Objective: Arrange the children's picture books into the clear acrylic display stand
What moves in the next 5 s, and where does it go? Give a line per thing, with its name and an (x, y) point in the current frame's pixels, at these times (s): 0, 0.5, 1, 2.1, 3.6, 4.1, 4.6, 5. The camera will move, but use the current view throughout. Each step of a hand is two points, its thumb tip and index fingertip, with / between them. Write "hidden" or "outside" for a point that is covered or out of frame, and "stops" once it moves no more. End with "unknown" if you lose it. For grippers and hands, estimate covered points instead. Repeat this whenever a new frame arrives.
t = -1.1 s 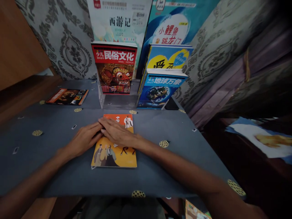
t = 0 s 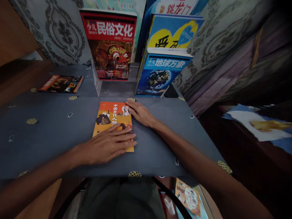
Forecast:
orange picture book with ancient Chinese figures: (115, 123) (115, 123) (115, 123) (113, 123) (119, 101) stops
left hand: (125, 149)/(136, 144) (115, 153)/(135, 152) (111, 151)/(122, 138) (98, 117)/(96, 107) (99, 84)/(110, 86) unknown
right hand: (127, 108)/(123, 102) (125, 111)/(124, 102) (120, 134)/(124, 110) (122, 148)/(124, 113) (137, 84)/(128, 89) (138, 95)/(129, 97) (138, 94)/(129, 97) (137, 93)/(127, 92)

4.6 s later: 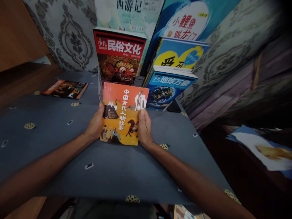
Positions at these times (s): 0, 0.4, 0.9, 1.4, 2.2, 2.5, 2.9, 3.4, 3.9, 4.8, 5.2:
orange picture book with ancient Chinese figures: (122, 116) (122, 116) (122, 116) (122, 114) (118, 121) (118, 123) (117, 120) (119, 115) (118, 110) (115, 102) (116, 103)
right hand: (141, 110)/(132, 111) (140, 108)/(131, 105) (139, 107)/(129, 105) (142, 108)/(132, 105) (129, 125)/(127, 115) (128, 128)/(127, 116) (130, 124)/(127, 115) (133, 120)/(129, 115) (132, 115)/(131, 113) (129, 107)/(129, 106) (129, 106)/(130, 105)

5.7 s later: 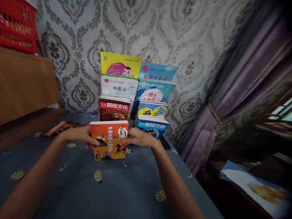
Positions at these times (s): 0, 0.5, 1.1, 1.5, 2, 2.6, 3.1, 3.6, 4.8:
orange picture book with ancient Chinese figures: (109, 142) (110, 140) (114, 128) (115, 124) (113, 128) stops
left hand: (100, 146)/(102, 141) (101, 139)/(104, 136) (103, 127)/(104, 122) (102, 123)/(100, 119) (103, 126)/(103, 121) (103, 125)/(100, 120) (102, 121)/(98, 109) (101, 120)/(100, 105) (105, 120)/(102, 105)
right hand: (120, 143)/(119, 142) (121, 137)/(119, 137) (125, 127)/(123, 123) (128, 124)/(125, 119) (125, 128)/(124, 125) (125, 127)/(125, 123) (126, 124)/(125, 117) (122, 120)/(129, 107) (122, 119)/(127, 106)

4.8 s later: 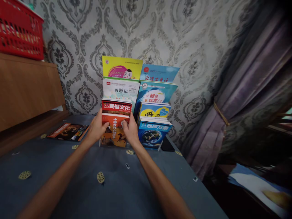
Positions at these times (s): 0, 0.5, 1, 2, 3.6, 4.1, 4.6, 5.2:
black animal book with lion cover: (71, 132) (71, 132) (71, 132) (71, 132) (74, 133) (73, 145) (79, 157) (88, 175)
left hand: (108, 122)/(104, 107) (108, 121)/(105, 106) (107, 120)/(105, 108) (106, 121)/(101, 106) (84, 144)/(77, 136) (77, 153)/(79, 147) unknown
right hand: (124, 121)/(129, 107) (124, 121)/(129, 108) (124, 120)/(128, 108) (133, 115)/(141, 99) (87, 182)/(77, 185) unknown

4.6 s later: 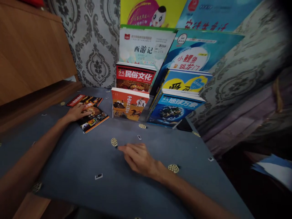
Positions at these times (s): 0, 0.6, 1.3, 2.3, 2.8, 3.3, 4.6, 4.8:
black animal book with lion cover: (95, 124) (104, 140) (121, 152) stops
right hand: (125, 151)/(117, 151) (126, 147)/(119, 145) (127, 144)/(120, 144) (131, 145)/(130, 133) (134, 146)/(132, 133) (135, 145)/(133, 132) (131, 156)/(125, 153) (130, 157)/(124, 155)

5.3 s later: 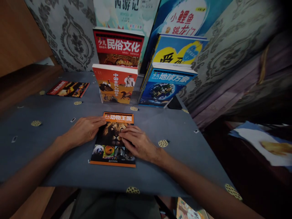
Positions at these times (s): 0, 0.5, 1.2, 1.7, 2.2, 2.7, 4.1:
left hand: (98, 126)/(107, 124) (91, 145)/(104, 142) (81, 168)/(96, 165) (87, 168)/(100, 164) (92, 162)/(103, 160) (99, 139)/(100, 125) (109, 155)/(119, 145)
right hand: (122, 139)/(116, 138) (123, 141)/(116, 140) (91, 205)/(93, 164) (122, 195)/(119, 162) (125, 128)/(123, 115) (125, 126)/(123, 116) (137, 118)/(133, 113)

